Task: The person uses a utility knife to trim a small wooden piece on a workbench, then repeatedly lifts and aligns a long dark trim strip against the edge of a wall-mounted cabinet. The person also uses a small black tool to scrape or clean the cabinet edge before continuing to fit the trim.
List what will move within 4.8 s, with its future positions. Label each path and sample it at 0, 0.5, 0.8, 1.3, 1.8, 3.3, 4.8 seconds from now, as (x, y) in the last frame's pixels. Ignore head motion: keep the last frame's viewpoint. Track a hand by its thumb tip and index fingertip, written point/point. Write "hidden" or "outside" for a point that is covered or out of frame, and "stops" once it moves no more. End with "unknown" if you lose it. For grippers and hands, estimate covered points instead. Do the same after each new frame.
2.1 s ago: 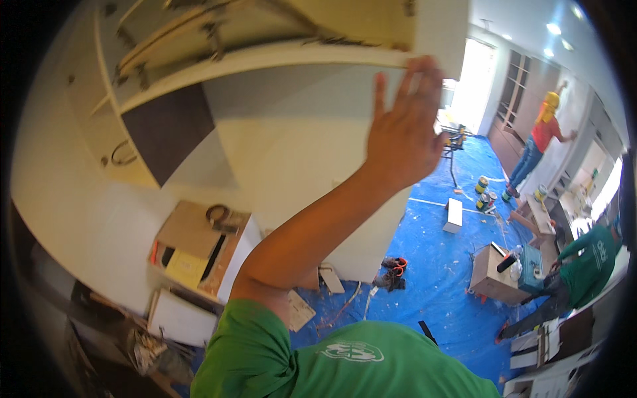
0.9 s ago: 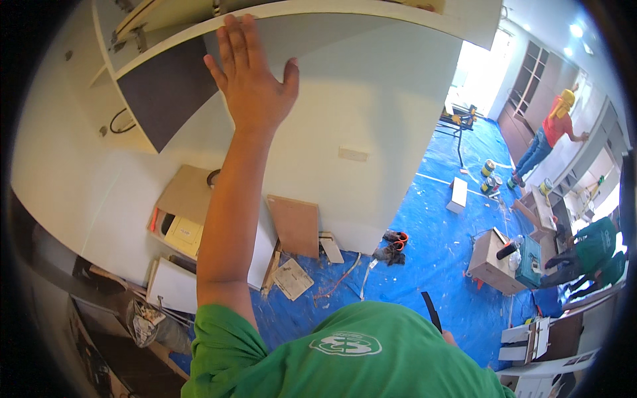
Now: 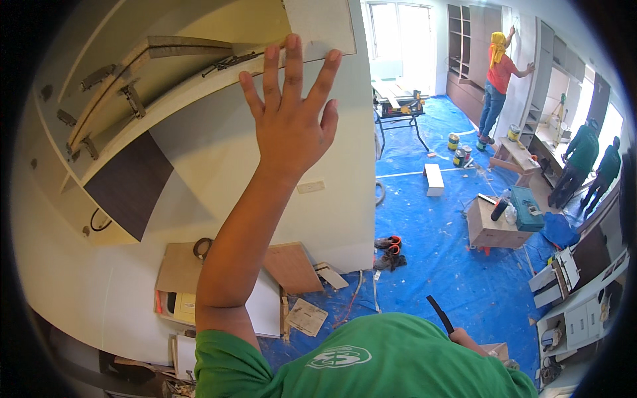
long dark wood-grain trim strip: (441, 315) (437, 303) (442, 198) (365, 43) (339, 10) outside outside
left hand: (330, 101)/(342, 56) (272, 110)/(251, 75) (362, 210)/(353, 199) (363, 146)/(327, 89) (343, 138)/(320, 111) (321, 66)/(307, 76) (333, 54)/(335, 75)
right hand: (450, 336)/(447, 334) (446, 321)/(446, 320) (442, 214)/(444, 195) outside outside unknown

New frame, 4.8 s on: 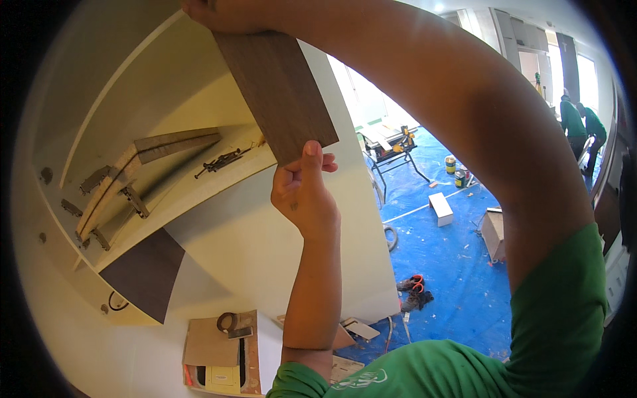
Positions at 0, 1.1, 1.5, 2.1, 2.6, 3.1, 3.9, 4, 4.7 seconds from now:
long dark wood-grain trim strip: (271, 75) (270, 74) (274, 76) (291, 72) (272, 68) (288, 68) (296, 82) (297, 84) (278, 82)
left hand: (307, 141)/(315, 159) (301, 145)/(311, 162) (386, 255)/(387, 274) (375, 357)/(385, 367) (373, 355)/(395, 368) outside (221, 258)/(209, 240) (230, 250)/(219, 233) (301, 159)/(274, 123)
right hand: outside outside (196, 3)/outside outside (192, 10)/outside (202, 3)/outside stops

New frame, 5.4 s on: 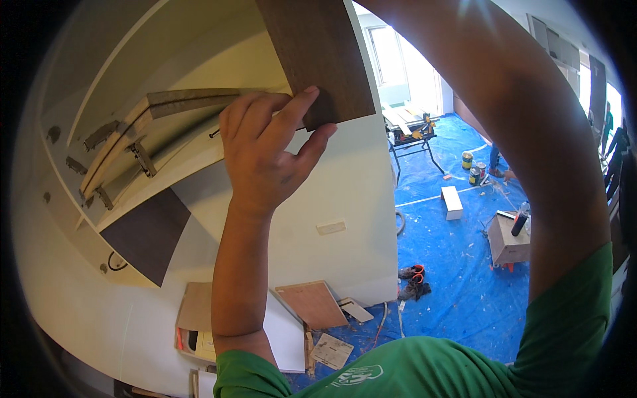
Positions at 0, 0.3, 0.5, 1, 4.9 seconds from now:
long dark wood-grain trim strip: (317, 45) (318, 43) (317, 45) (313, 44) (274, 38)
left hand: (324, 127)/(313, 92) (323, 126)/(314, 91) (324, 127)/(313, 92) (321, 126)/(313, 93) (242, 132)/(261, 118)

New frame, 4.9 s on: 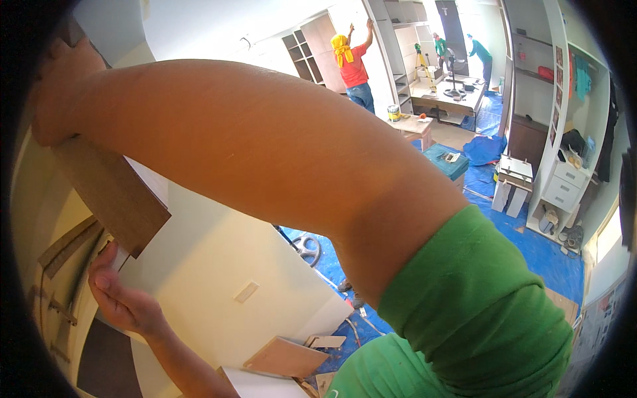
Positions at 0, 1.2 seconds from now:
long dark wood-grain trim strip: (95, 169) (96, 151)
left hand: (99, 275)/(109, 253) (127, 261)/(122, 259)

